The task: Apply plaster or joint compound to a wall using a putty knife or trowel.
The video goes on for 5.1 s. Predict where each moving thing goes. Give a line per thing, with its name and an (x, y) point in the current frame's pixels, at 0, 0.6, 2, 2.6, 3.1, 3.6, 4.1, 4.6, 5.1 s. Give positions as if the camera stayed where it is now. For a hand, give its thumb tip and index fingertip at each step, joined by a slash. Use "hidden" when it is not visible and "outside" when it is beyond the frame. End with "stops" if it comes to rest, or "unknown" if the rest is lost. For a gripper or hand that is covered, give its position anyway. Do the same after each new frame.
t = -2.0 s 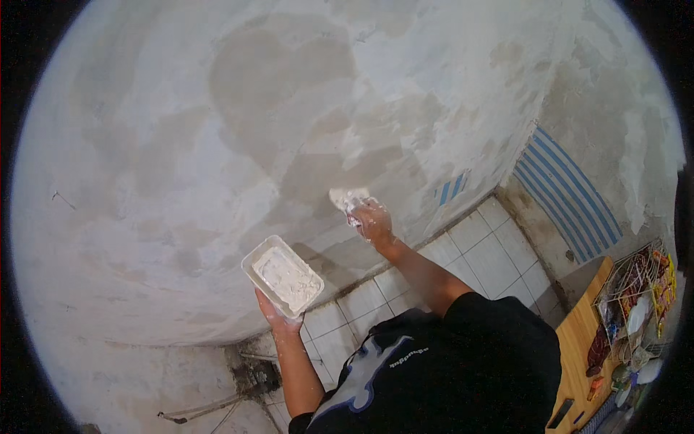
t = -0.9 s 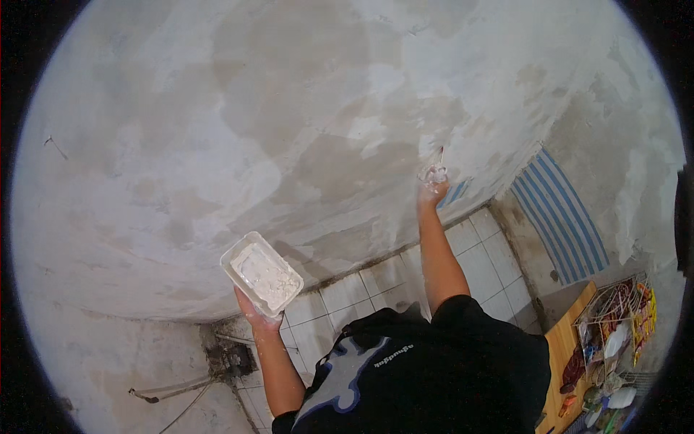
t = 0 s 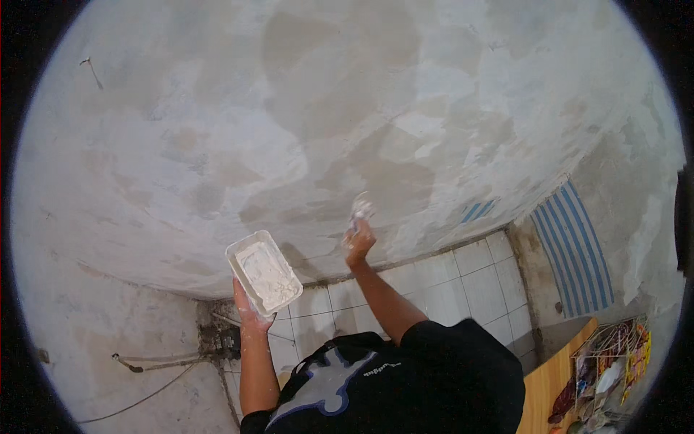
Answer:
white plastic tub of plaster: (264, 272) (260, 254) (268, 266) (277, 267) (268, 266) (266, 252) (246, 250) (259, 240) (223, 266)
plaster-covered red putty knife: (360, 209) (402, 180) (345, 210) (368, 210) (394, 203) (335, 218) (268, 271) (253, 272) (348, 165)
left hand: (237, 273)/(257, 257) (235, 248)/(257, 237) (247, 263)/(266, 253) (253, 263)/(274, 254) (248, 258)/(269, 250) (233, 249)/(262, 231) (208, 249)/(245, 220) (225, 237)/(258, 221) (188, 266)/(217, 241)
right hand: (359, 226)/(365, 217) (387, 186)/(388, 186) (348, 224)/(353, 217) (362, 228)/(367, 220) (387, 211)/(397, 207) (336, 231)/(342, 225) (276, 281)/(285, 275) (258, 276)/(263, 265) (333, 187)/(334, 178)

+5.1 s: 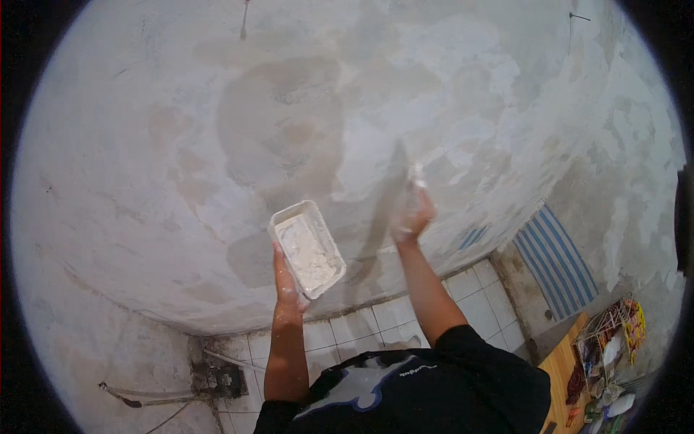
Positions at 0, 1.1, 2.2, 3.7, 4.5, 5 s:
plaster-covered red putty knife: (415, 181) (414, 178) (371, 193) (460, 144) (335, 240) (320, 255)
right hand: (405, 195)/(405, 189) (412, 205)/(416, 189) (389, 214)/(386, 199) (449, 170)/(452, 163) (349, 240)/(351, 240) (332, 248)/(327, 247)

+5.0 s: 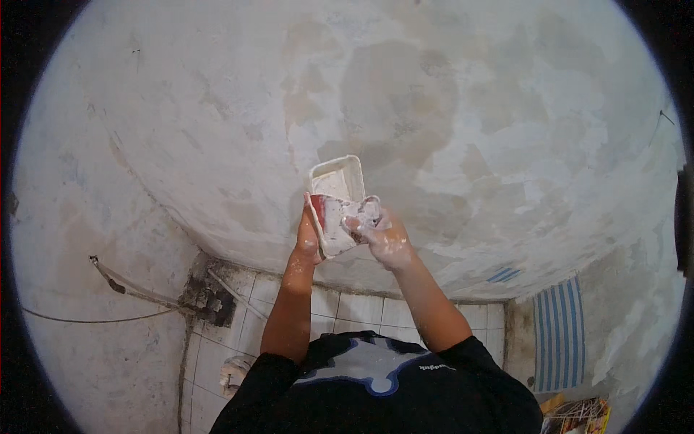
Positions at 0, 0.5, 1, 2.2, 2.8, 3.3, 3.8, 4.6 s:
white plastic tub of plaster: (337, 204) (315, 206) (297, 202) (294, 198) (292, 200) (296, 188) (372, 156) (344, 174)
plaster-covered red putty knife: (337, 220) (444, 156) (385, 170) (365, 157) (374, 154) (415, 113) (377, 164) (508, 92)
left hand: (309, 194)/(345, 191) (282, 200)/(311, 185) (259, 203)/(284, 183) (256, 203)/(279, 180) (256, 207)/(276, 187) (258, 193)/(283, 170) (326, 140)/(366, 134) (300, 163)/(341, 148)
right hand: (350, 218)/(347, 217) (433, 172)/(442, 160) (395, 187)/(393, 175) (360, 172)/(356, 164) (365, 163)/(365, 151) (431, 116)/(432, 119) (390, 164)/(393, 169) (511, 102)/(506, 97)

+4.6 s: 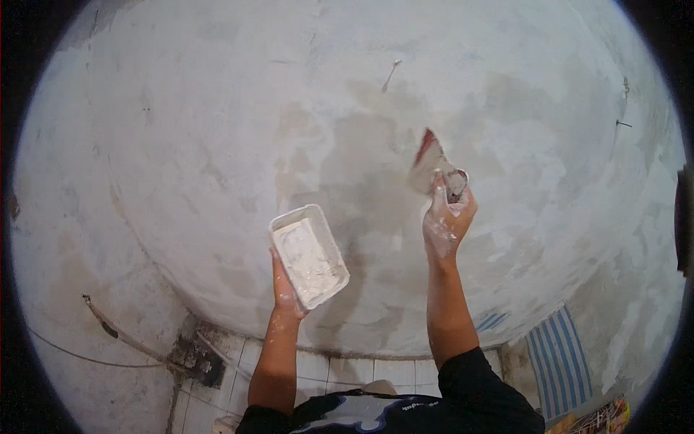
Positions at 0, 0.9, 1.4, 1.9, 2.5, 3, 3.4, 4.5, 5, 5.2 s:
white plastic tub of plaster: (309, 256) (293, 250) (294, 249) (290, 251) (282, 250) (284, 254) (313, 243) (312, 248) (305, 250) (299, 251)
plaster-covered red putty knife: (436, 168) (396, 184) (395, 171) (437, 144) (399, 168) (506, 141) (445, 166) (480, 148) (399, 184) (464, 179)
left hand: (273, 248)/(307, 234) (258, 251)/(280, 232) (258, 247)/(281, 228) (256, 249)/(277, 230) (250, 257)/(266, 236) (248, 254)/(270, 236) (275, 237)/(303, 222) (277, 245)/(300, 229) (273, 247)/(293, 231) (267, 250)/(287, 232)
right hand: (439, 177)/(436, 173) (392, 197)/(388, 192) (386, 191)/(387, 190) (428, 165)/(428, 159) (392, 188)/(390, 178) (505, 156)/(504, 155) (455, 193)/(456, 185) (481, 176)/(482, 164) (410, 199)/(403, 191) (470, 204)/(469, 194)

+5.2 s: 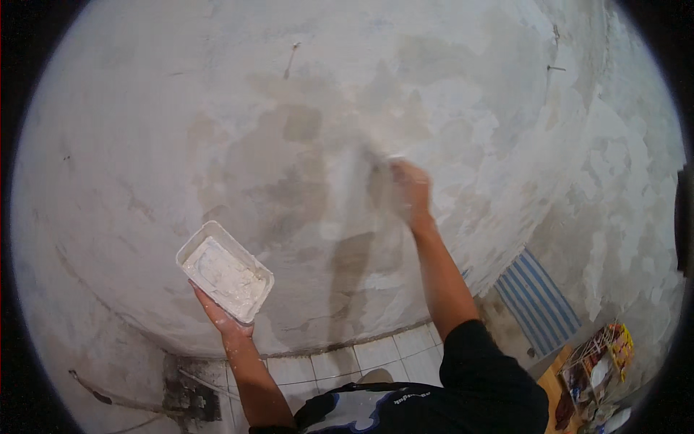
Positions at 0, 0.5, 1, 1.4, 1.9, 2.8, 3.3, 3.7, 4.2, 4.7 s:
white plastic tub of plaster: (224, 272) (225, 272) (221, 273) (217, 275) (225, 271) (228, 265) (231, 262) (255, 276) (280, 286) (282, 305)
plaster-covered red putty knife: (382, 155) (307, 232) (299, 231) (361, 186) (325, 190) (442, 99) (278, 199) (298, 284) (280, 292) (285, 305)
left hand: (193, 281)/(208, 256) (193, 280)/(208, 256) (189, 286)/(203, 264) (187, 285)/(201, 264) (193, 274)/(212, 253) (194, 268)/(217, 246) (193, 258)/(225, 240) (225, 256)/(263, 260) (257, 266)/(286, 274) (267, 285)/(294, 290)
right hand: (393, 181)/(391, 170) (325, 245)/(318, 240) (304, 241)/(300, 235) (359, 210)/(357, 203) (340, 221)/(336, 211) (430, 113)/(434, 107) (291, 221)/(287, 202) (303, 290)/(307, 290) (284, 296)/(290, 299) (293, 306)/(291, 305)

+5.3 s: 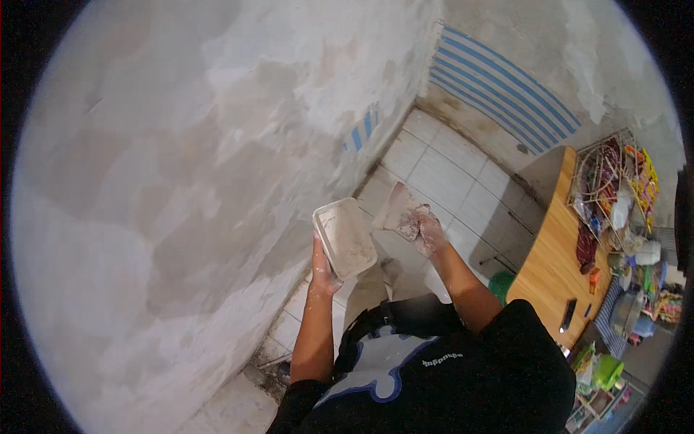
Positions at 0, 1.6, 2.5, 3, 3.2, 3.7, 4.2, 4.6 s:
white plastic tub of plaster: (345, 239) (348, 223) (353, 208) (350, 220) (348, 218) (359, 204) stops
plaster-covered red putty knife: (399, 212) (374, 172) (347, 191) (363, 169) (357, 170) (358, 167) (364, 169) (385, 148)
left hand: (315, 233)/(343, 224) (336, 216)/(342, 220) (343, 209)/(353, 203) (338, 222)/(345, 218) (331, 223)/(345, 213) (347, 207)/(360, 199) (346, 205)/(353, 199) (346, 206)/(359, 200)
right hand: (411, 210)/(404, 204) (384, 177)/(380, 173) (355, 199)/(351, 193) (360, 172)/(362, 169) (358, 178)/(359, 173) (357, 173)/(357, 173) (364, 170)/(363, 168) (389, 153)/(385, 153)

